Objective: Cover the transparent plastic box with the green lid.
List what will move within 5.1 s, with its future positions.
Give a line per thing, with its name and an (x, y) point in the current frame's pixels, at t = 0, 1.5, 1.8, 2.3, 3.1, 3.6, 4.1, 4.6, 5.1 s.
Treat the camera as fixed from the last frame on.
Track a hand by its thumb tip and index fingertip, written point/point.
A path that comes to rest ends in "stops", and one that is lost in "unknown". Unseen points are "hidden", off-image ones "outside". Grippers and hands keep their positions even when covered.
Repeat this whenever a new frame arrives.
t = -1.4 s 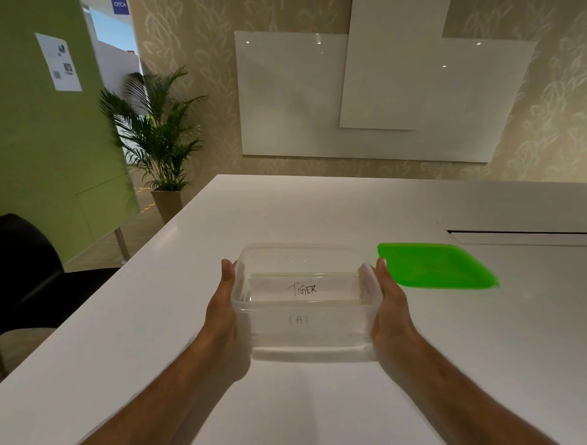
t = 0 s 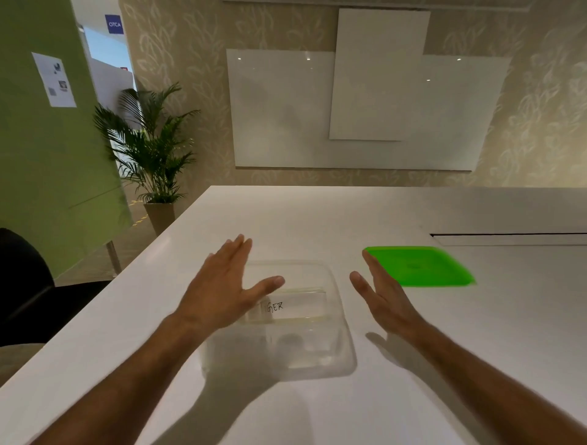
green plastic lid: (419, 266) (423, 267) (426, 266) (443, 250) (354, 221) (312, 216) (289, 249) (274, 276) (269, 287)
left hand: (279, 278)/(250, 235) (405, 288)/(377, 269) (381, 270)/(378, 265) (401, 230)/(395, 230) (330, 229)/(323, 224) (318, 228)/(314, 227) (218, 208)/(228, 230) (215, 246)/(220, 248) (210, 258)/(216, 260)
right hand: (354, 273)/(364, 251) (471, 292)/(471, 272) (469, 280)/(474, 272) (495, 228)/(502, 215) (395, 226)/(411, 223) (341, 236)/(341, 225) (343, 242)/(331, 237) (320, 250)/(315, 249) (312, 260)/(309, 263)

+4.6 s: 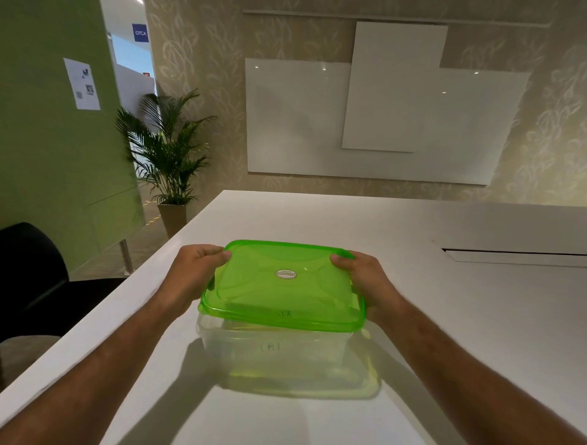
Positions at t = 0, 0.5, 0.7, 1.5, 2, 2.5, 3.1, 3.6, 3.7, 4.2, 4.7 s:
green plastic lid: (284, 284) (279, 294) (276, 294) (276, 300) (277, 302) (278, 303) (274, 301) stops
left hand: (228, 252)/(232, 253) (222, 263)/(228, 265) (220, 264)/(225, 266) (223, 272)/(227, 275) (232, 260)/(227, 281) (234, 262)/(228, 278) (234, 258)/(224, 272) (220, 337)/(219, 297) (218, 335)/(217, 298) (213, 332)/(212, 303) (212, 336)/(212, 305)
right hand: (330, 260)/(326, 258) (322, 270)/(319, 273) (319, 269)/(317, 273) (327, 265)/(320, 279) (325, 268)/(316, 280) (325, 267)/(318, 281) (308, 345)/(300, 302) (308, 343)/(303, 304) (308, 344)/(302, 304) (308, 341)/(304, 307) (304, 345)/(303, 309)

